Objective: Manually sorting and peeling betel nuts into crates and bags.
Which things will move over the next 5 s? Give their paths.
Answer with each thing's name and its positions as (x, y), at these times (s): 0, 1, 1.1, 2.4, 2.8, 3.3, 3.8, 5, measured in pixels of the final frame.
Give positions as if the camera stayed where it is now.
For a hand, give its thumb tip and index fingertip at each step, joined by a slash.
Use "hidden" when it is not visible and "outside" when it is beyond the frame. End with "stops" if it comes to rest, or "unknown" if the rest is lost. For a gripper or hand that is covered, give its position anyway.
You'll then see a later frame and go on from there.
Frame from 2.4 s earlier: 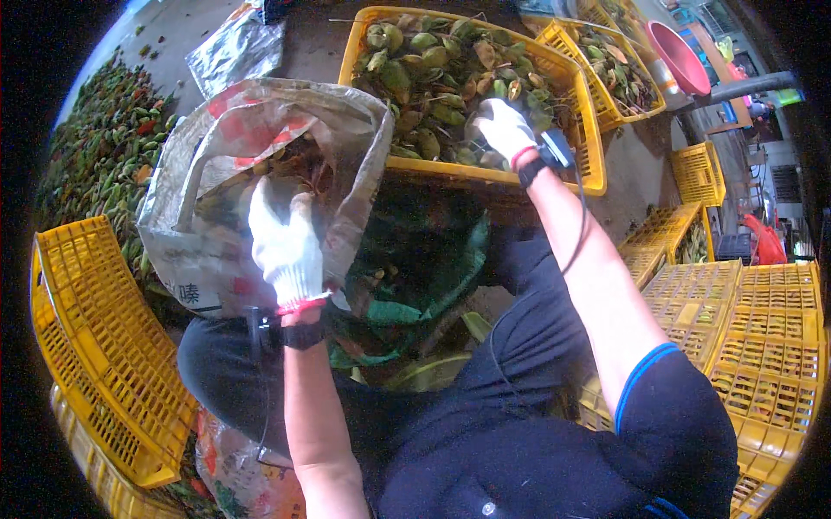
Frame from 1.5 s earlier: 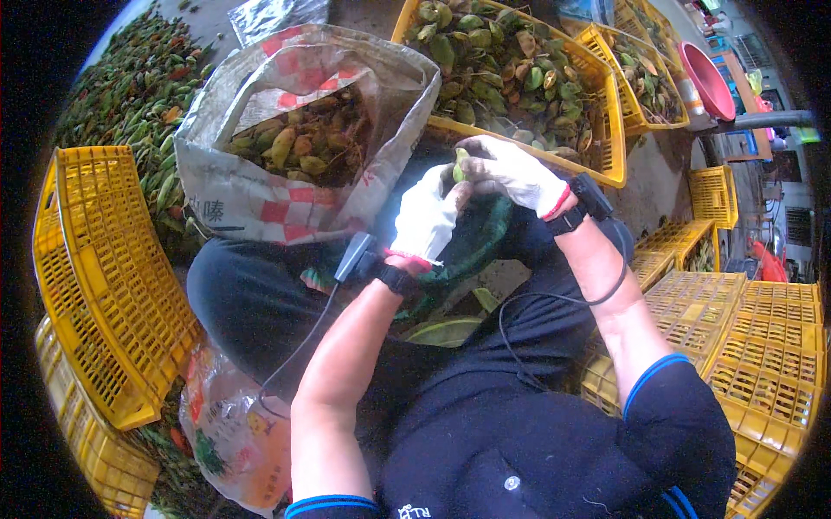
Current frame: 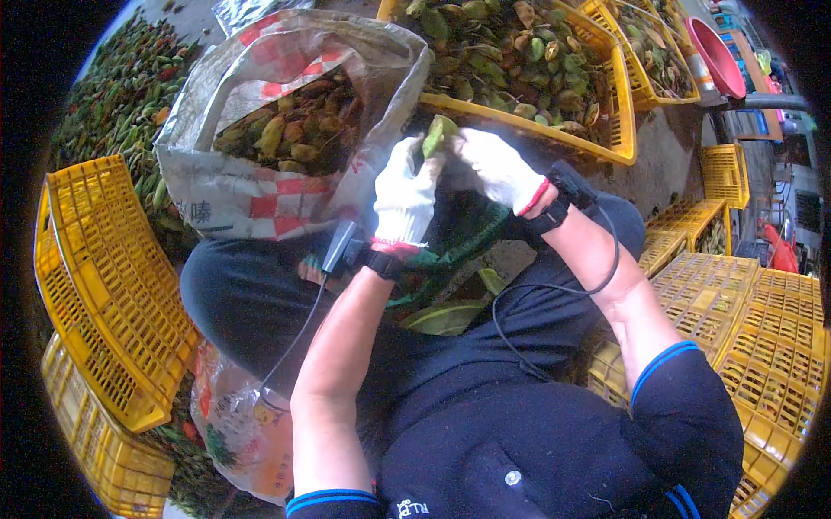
yellow-brown pod: hidden hidden hidden (455, 141) (449, 143) (448, 143) (407, 170) (346, 100)
left hand: (441, 155)/(429, 141) (324, 109)/(344, 101) (333, 105)/(351, 98) (465, 162)/(450, 148) (439, 147)/(454, 143) (435, 146)/(451, 139) (420, 186)/(419, 169) (444, 184)/(440, 184)
right hand: (457, 143)/(438, 138) (531, 111)/(525, 93) (536, 115)/(530, 95) (460, 149)/(453, 137) (463, 135)/(447, 131) (461, 137)/(447, 128) (414, 180)/(408, 155) (378, 108)/(374, 81)

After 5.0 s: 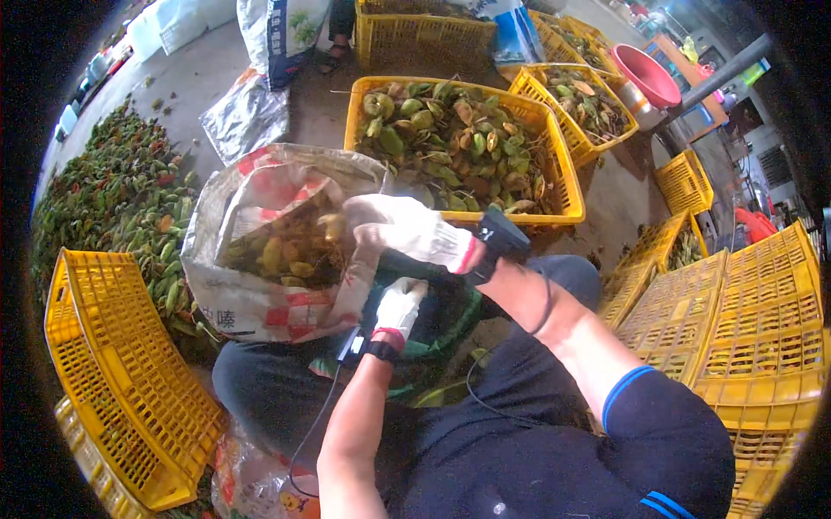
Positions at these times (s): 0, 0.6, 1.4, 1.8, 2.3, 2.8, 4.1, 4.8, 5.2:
small yellow-orange pod: hidden hidden (443, 206) (426, 249) (420, 249) (319, 219) hidden hidden hidden
small olive-green pod: hidden hidden hidden hidden hidden hidden (425, 258) (428, 271) (424, 281)
left hand: (423, 283)/(420, 283) (414, 283)/(412, 281) (427, 256)/(411, 234) (431, 262)/(424, 246) (412, 255)/(419, 246) (311, 239)/(334, 221) (426, 263)/(420, 259) (411, 260)/(420, 260) (410, 270)/(419, 275)
right hand: (359, 234)/(353, 209) (483, 140)/(482, 133) (452, 199)/(440, 206) (429, 235)/(433, 244) (431, 239)/(429, 242) (435, 206)/(429, 208) (439, 265)/(429, 255) (437, 264)/(421, 254) (432, 292)/(412, 264)

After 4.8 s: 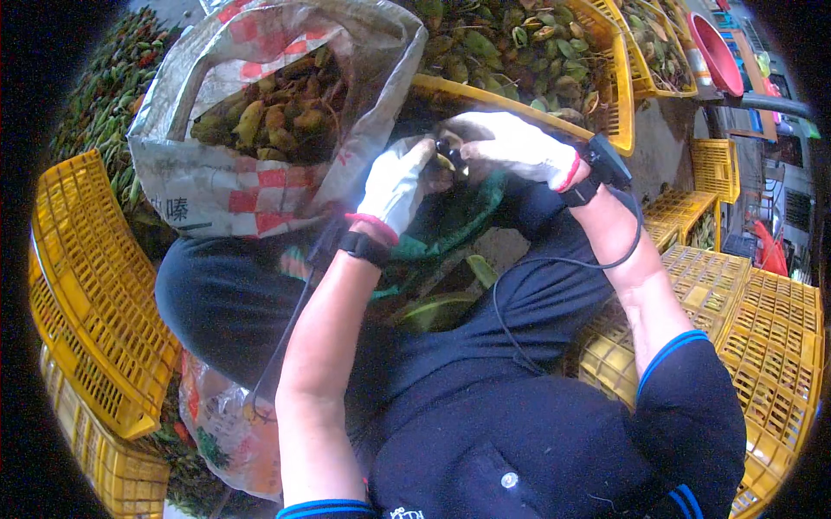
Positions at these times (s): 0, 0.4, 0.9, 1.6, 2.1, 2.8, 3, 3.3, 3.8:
small olive-green pod: (448, 156) (439, 167) (442, 191) hidden hidden hidden hidden hidden hidden
pale green pod with stalk: hidden hidden hidden hidden (489, 55) (459, 124) (447, 126) (443, 132) (433, 157)
left hand: (429, 138)/(439, 141) (422, 151)/(432, 158) (430, 180)/(444, 186) (293, 101)/(342, 85) (427, 109)/(419, 89) (453, 134)/(444, 121) (438, 133)/(428, 131) (442, 140)/(430, 137) (426, 156)/(429, 143)
right hand: (464, 150)/(444, 133) (448, 183)/(427, 143) (446, 197)/(449, 188) (504, 72)/(505, 68) (529, 72)/(517, 68) (474, 113)/(456, 109) (458, 133)/(452, 96) (455, 138)/(448, 96) (434, 157)/(421, 137)

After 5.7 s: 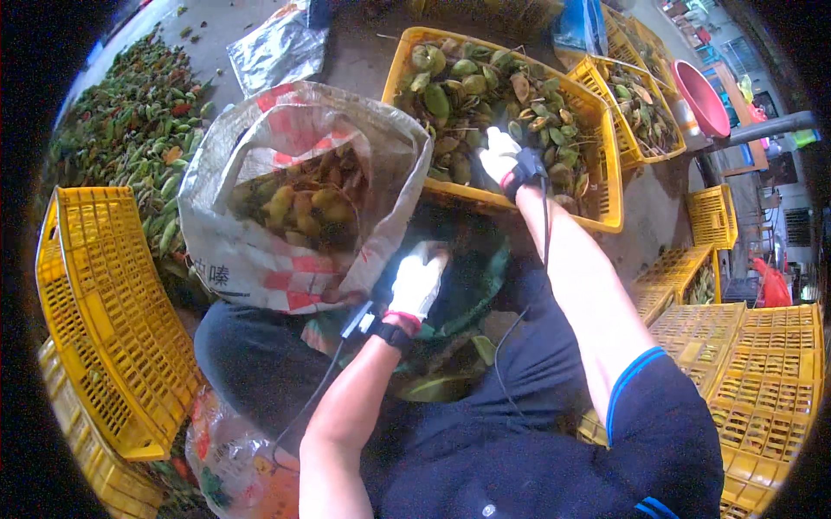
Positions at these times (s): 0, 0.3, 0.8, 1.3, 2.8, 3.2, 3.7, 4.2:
bunch of green pods on a twig: hidden (484, 131) (474, 179) (463, 192) (443, 207) (451, 201) (446, 199) (438, 194)
left hand: (441, 253)/(439, 247) (439, 246)/(437, 238) (468, 238)/(463, 231) (466, 228)/(454, 221) (439, 235)/(429, 225) (440, 236)/(422, 225) (427, 234)/(416, 225) (422, 216)/(413, 215)
right hand: (480, 150)/(492, 138) (495, 136)/(503, 140) (499, 208)/(487, 208) (469, 234)/(470, 222) (432, 236)/(427, 237) (468, 239)/(472, 233) (461, 212)/(465, 211) (470, 211)/(458, 205)

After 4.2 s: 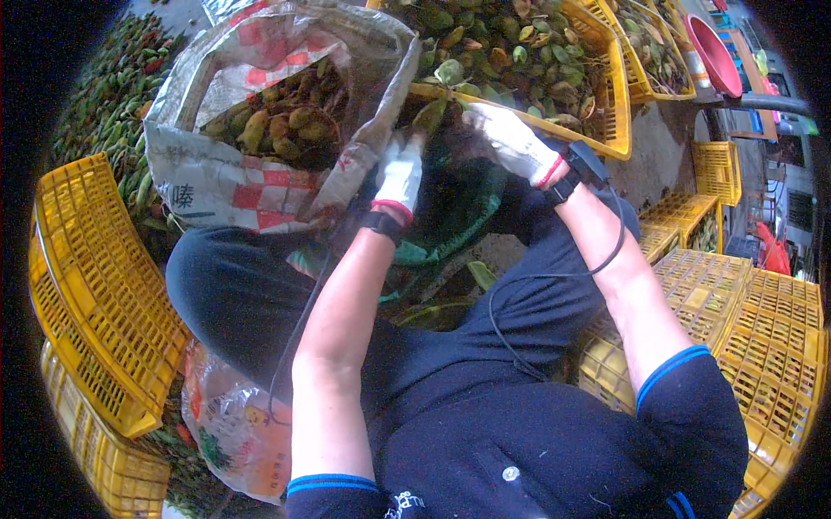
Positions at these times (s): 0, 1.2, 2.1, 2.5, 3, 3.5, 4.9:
bunch of green pods on a twig: (435, 106) (453, 108) (451, 112) (453, 112) (451, 110) (454, 118) (453, 105)
left hand: (416, 131)/(408, 132) (458, 150)/(440, 136) (451, 130)/(449, 134) (445, 128)/(453, 128) (461, 137)/(452, 129) (470, 155)/(450, 140) (447, 134)/(443, 115)
right hand: (471, 123)/(457, 118) (464, 138)/(458, 128) (477, 132)/(463, 130) (475, 132)/(462, 114) (464, 130)/(458, 114) (464, 132)/(461, 128) (483, 125)/(468, 104)

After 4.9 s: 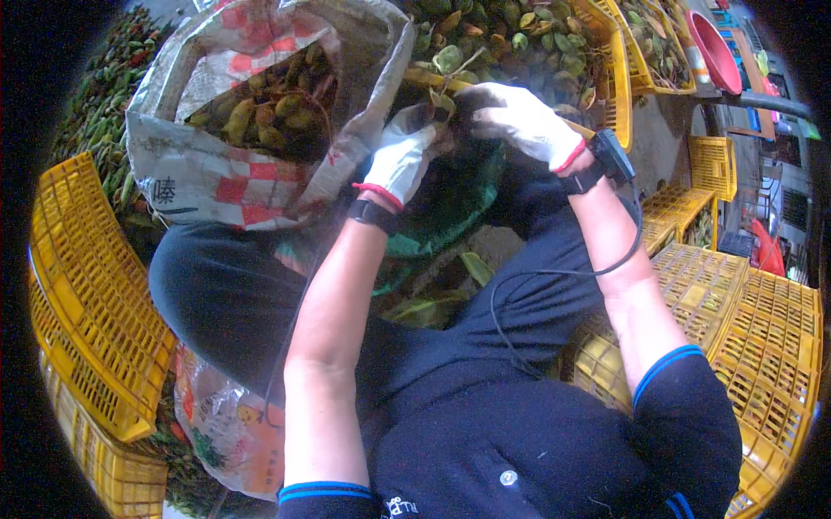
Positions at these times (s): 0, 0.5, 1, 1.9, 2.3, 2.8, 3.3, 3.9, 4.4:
bunch of green pods on a twig: (444, 93) (441, 94) (446, 86) (486, 95) (479, 100) (488, 124) (474, 150) (449, 168) (436, 199)
left hand: (438, 124)/(434, 104) (432, 126)/(426, 106) (452, 123)/(447, 106) (453, 130)/(434, 103) (454, 123)/(445, 99) (444, 131)/(438, 102) (434, 132)/(442, 122) (433, 138)/(427, 127) (425, 154)/(426, 144)
right hand: (477, 115)/(461, 93) (422, 14)/outside (459, 87)/(454, 74) (550, 76)/(538, 63) (539, 73)/(510, 70) (543, 76)/(485, 75) (462, 121)/(444, 107) (441, 139)/(436, 123) (417, 166)/(417, 150)

